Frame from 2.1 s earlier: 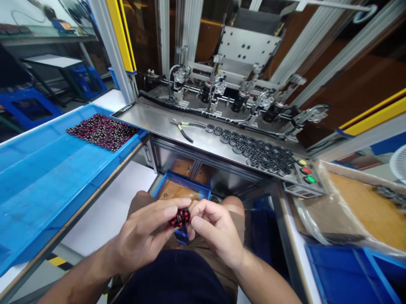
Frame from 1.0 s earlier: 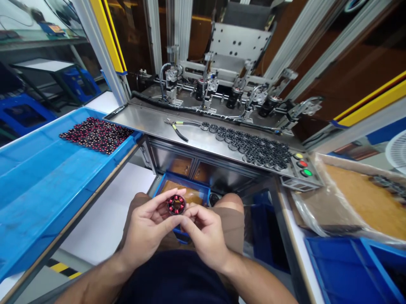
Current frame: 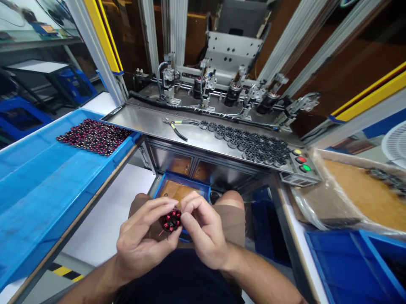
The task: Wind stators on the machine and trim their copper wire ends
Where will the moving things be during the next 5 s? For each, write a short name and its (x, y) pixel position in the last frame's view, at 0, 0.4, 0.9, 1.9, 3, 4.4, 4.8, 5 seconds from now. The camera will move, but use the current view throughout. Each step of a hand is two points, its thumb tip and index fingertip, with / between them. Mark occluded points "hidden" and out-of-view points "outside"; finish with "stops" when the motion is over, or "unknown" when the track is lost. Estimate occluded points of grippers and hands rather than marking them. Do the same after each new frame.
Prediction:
red-wound stator: (172, 220) (169, 217) (170, 219) (168, 226) (163, 221) (166, 217) (172, 214) (174, 212)
left hand: (174, 225)/(176, 206) (174, 225)/(171, 204) (175, 227)/(173, 208) (172, 232)/(170, 212) (171, 229)/(168, 203) (177, 229)/(159, 210) (174, 240)/(178, 203) (170, 224)/(179, 205)
right hand: (184, 217)/(185, 219) (192, 206)/(190, 210) (195, 200)/(193, 205) (188, 221)/(188, 229) (185, 239)/(182, 230) (186, 219)/(177, 223) (189, 216)/(182, 222) (188, 214)/(183, 219)

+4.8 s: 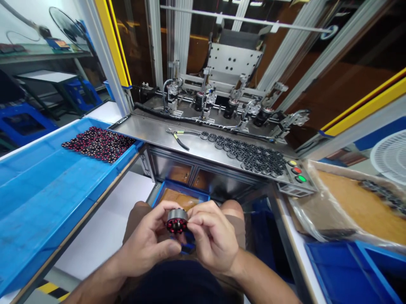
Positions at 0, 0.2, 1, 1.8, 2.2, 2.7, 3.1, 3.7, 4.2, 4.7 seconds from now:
red-wound stator: (177, 221) (179, 219) (185, 229) (186, 226) (184, 225) (185, 231) (190, 229) (190, 227) (186, 231) (180, 223)
left hand: (179, 247)/(182, 211) (175, 231)/(183, 213) (174, 236)/(188, 218) (184, 237)/(172, 214) (183, 237)/(171, 211) (176, 246)/(172, 223) (185, 236)/(197, 233) (190, 243)/(191, 226) (163, 227)/(182, 203) (173, 237)/(178, 212)
right hand: (193, 223)/(187, 228) (192, 222)/(187, 227) (198, 227)/(194, 233) (196, 214)/(196, 230) (194, 213)/(195, 230) (199, 220)/(197, 232) (205, 237)/(200, 236) (201, 238)/(202, 223) (202, 227)/(196, 230) unknown

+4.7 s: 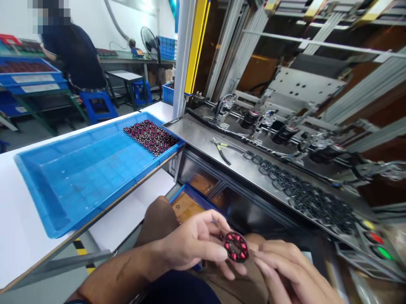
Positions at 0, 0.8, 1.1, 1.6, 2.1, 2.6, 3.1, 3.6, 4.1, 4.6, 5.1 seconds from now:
red-wound stator: (235, 247) (236, 246) (238, 264) (234, 246) (226, 226) (225, 231) (231, 248) (229, 240) (226, 248) (219, 255) (215, 245)
left hand: (230, 259)/(229, 232) (221, 248)/(229, 242) (218, 227)/(236, 242) (229, 265)/(224, 224) (225, 245)/(224, 223) (225, 250)/(225, 229) (223, 269)/(227, 227) (221, 252)/(232, 227) (214, 256)/(241, 239) (211, 261)/(229, 250) (207, 252)/(225, 241)

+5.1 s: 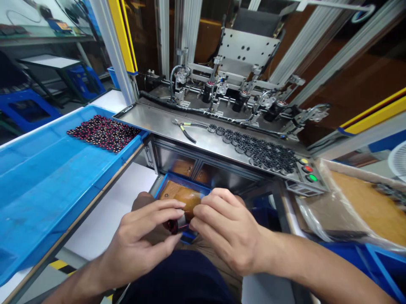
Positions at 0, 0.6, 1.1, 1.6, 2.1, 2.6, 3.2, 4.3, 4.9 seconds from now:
red-wound stator: (177, 222) (156, 206) (145, 200) (166, 204) (169, 209) (167, 209) (169, 214) (174, 216) (174, 213)
green-and-black wire cutters: (185, 128) (185, 126) (185, 130) (199, 234) (193, 240) (193, 240) (192, 239) (205, 223) (207, 250)
left hand: (174, 231)/(184, 215) (153, 208)/(152, 200) (142, 203)/(143, 188) (169, 213)/(165, 193) (172, 218)/(171, 197) (165, 216)/(167, 204) (167, 221)/(170, 210) (170, 226)/(168, 211) (166, 218)/(174, 215)
right hand: (198, 228)/(192, 225) (181, 133)/(187, 122) (185, 130)/(188, 127) (196, 257)/(194, 218) (194, 257)/(183, 220) (200, 260)/(185, 222) (199, 257)/(185, 220) (208, 242)/(198, 208) (221, 287)/(196, 235)

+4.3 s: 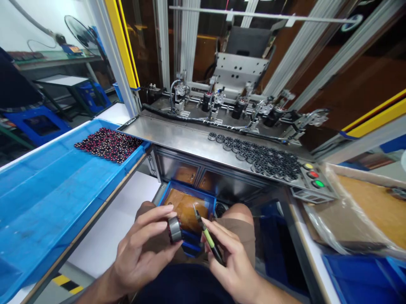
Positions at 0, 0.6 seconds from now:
green-and-black wire cutters: (207, 235) (209, 265)
left hand: (171, 239)/(168, 224) (167, 230)/(174, 227)
right hand: (211, 255)/(199, 219) outside/(197, 249)

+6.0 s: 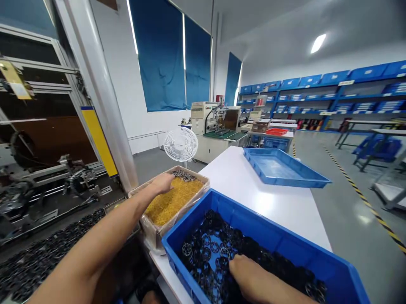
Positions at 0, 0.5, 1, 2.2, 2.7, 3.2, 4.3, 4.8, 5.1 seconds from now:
bare steel stator core: hidden hidden (114, 295) outside outside outside outside outside outside
black plastic stator end cap: hidden hidden hidden hidden hidden hidden (211, 256) outside outside
left hand: (177, 185)/(177, 180) (192, 179)/(190, 175) (114, 294)/(127, 267) outside outside outside outside outside outside

